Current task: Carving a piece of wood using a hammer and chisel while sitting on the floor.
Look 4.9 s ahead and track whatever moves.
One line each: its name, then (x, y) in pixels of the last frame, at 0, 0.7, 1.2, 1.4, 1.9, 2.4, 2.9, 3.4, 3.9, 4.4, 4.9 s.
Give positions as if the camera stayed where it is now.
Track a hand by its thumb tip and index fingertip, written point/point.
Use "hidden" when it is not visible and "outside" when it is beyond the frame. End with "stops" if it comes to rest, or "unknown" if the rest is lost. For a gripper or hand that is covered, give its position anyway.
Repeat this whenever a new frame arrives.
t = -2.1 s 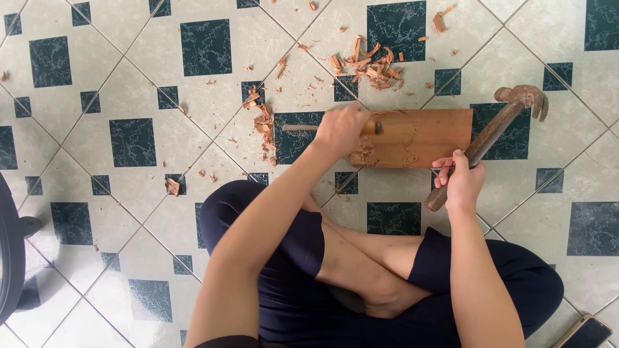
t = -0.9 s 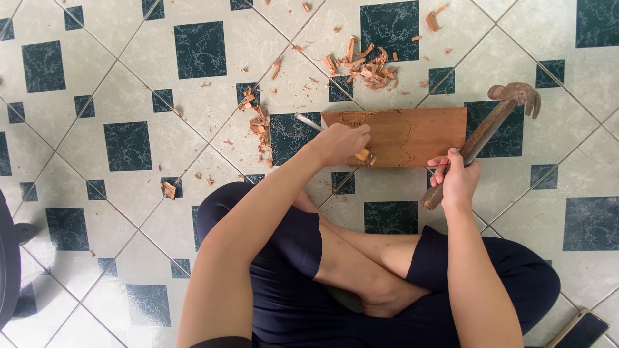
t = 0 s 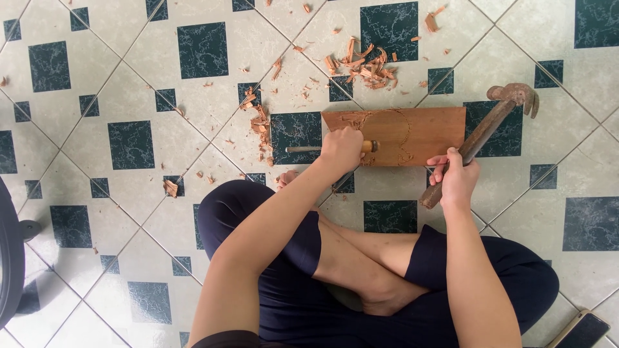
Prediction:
rusty claw hammer with wooden handle: (483, 134) (482, 133) (482, 134) (483, 133) (483, 133) (483, 134) (482, 136) (506, 145) (526, 158) (489, 144) (484, 143)
chisel with orange wooden handle: (333, 148) (339, 155) (341, 155) (336, 153) (331, 143) (333, 146) (331, 145) (311, 148) (317, 96) (330, 110) (331, 112)
partly carved reddish wood block: (399, 137) (399, 137) (399, 137) (399, 137) (399, 137) (399, 137) (400, 137) (393, 139) (396, 125) stops
left hand: (357, 154)/(350, 149) (354, 159)/(357, 159) (361, 164)/(359, 155) (358, 163)/(356, 153) (362, 149)/(350, 140) (359, 149)/(351, 141) (361, 142)/(351, 129) (337, 134)/(317, 116) (340, 77)/(340, 77) (340, 81)/(341, 111) (346, 84)/(341, 118)
right hand: (455, 145)/(443, 158) (454, 146)/(444, 158) (453, 146)/(448, 157) (455, 145)/(447, 157) (456, 146)/(449, 156) (455, 146)/(443, 159) (456, 147)/(448, 156) (472, 154)/(471, 149) (486, 164)/(485, 159) (465, 152)/(454, 179) (460, 150)/(452, 177)

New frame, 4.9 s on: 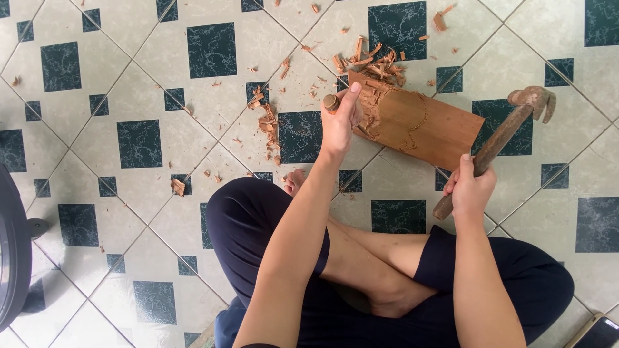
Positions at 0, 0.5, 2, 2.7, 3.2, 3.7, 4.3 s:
rusty claw hammer with wooden handle: (495, 144) (498, 143) (506, 186) (575, 201) (496, 186) (520, 186) (490, 185)
chisel with orange wooden handle: (341, 112) (343, 112) (415, 122) (414, 126) (414, 127) (406, 130) (396, 129)
left hand: (356, 84)/(351, 118) (353, 83)/(349, 118) (444, 105)/(436, 113) (442, 119)/(441, 119) (440, 124)/(440, 120) (435, 126)/(431, 126) (424, 128)/(422, 120)
right hand: (471, 151)/(462, 178) (473, 151)/(463, 180) (478, 219)/(474, 235) (521, 232)/(515, 243) (468, 216)/(467, 226) (476, 217)/(476, 223) (453, 217)/(450, 217)

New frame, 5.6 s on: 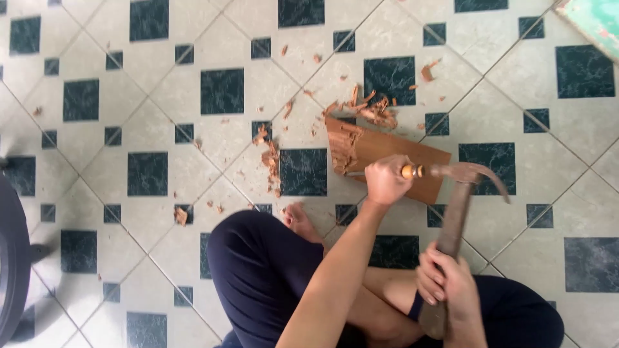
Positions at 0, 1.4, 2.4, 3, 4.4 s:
rusty claw hammer with wooden handle: (453, 224) (521, 218) (538, 243) (536, 244) (482, 252)
chisel with orange wooden handle: (386, 173) (325, 151) (407, 186) (408, 187) (399, 182)
partly carved reddish wood block: (385, 160) (391, 158) (388, 197) stops
left hand: (410, 171)/(407, 170) (356, 146)/(323, 114) (435, 178)/(425, 186) (434, 183)/(427, 189) (423, 186)/(416, 187)
right hand: (434, 254)/(426, 248) (489, 240)/(484, 247) (502, 263)/(494, 261) (499, 264)/(492, 263) (446, 274)/(443, 283)

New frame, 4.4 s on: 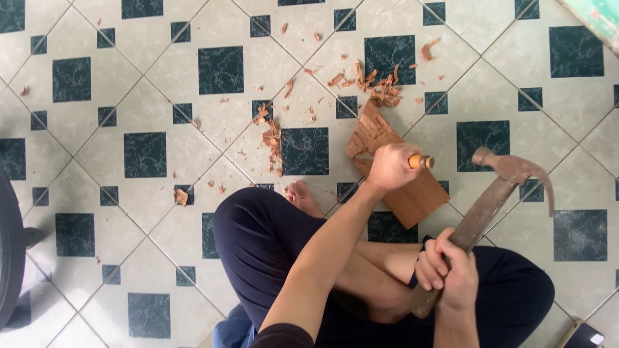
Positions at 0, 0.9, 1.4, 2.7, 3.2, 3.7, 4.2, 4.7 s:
rusty claw hammer with wooden handle: (479, 217) (478, 225) (459, 219) (454, 219) (461, 197) (478, 205) (475, 204) (433, 192)
chisel with orange wooden handle: (396, 159) (383, 162) (381, 160) (375, 158) (370, 154) (327, 129) (340, 126) (375, 140)
left hand: (419, 162)/(412, 164) (406, 166)/(401, 166) (406, 165)/(399, 165) (393, 159)/(390, 159) (389, 154)/(388, 156) (337, 111)/(335, 125) (354, 112)/(349, 129) (395, 142)/(395, 141)
right hand: (445, 241)/(443, 249) (446, 251)/(442, 247) (434, 240)/(433, 243) (429, 241)/(427, 240) (435, 217)/(435, 222) (451, 223)/(450, 228) (446, 225)/(445, 229) (413, 221)/(412, 221)

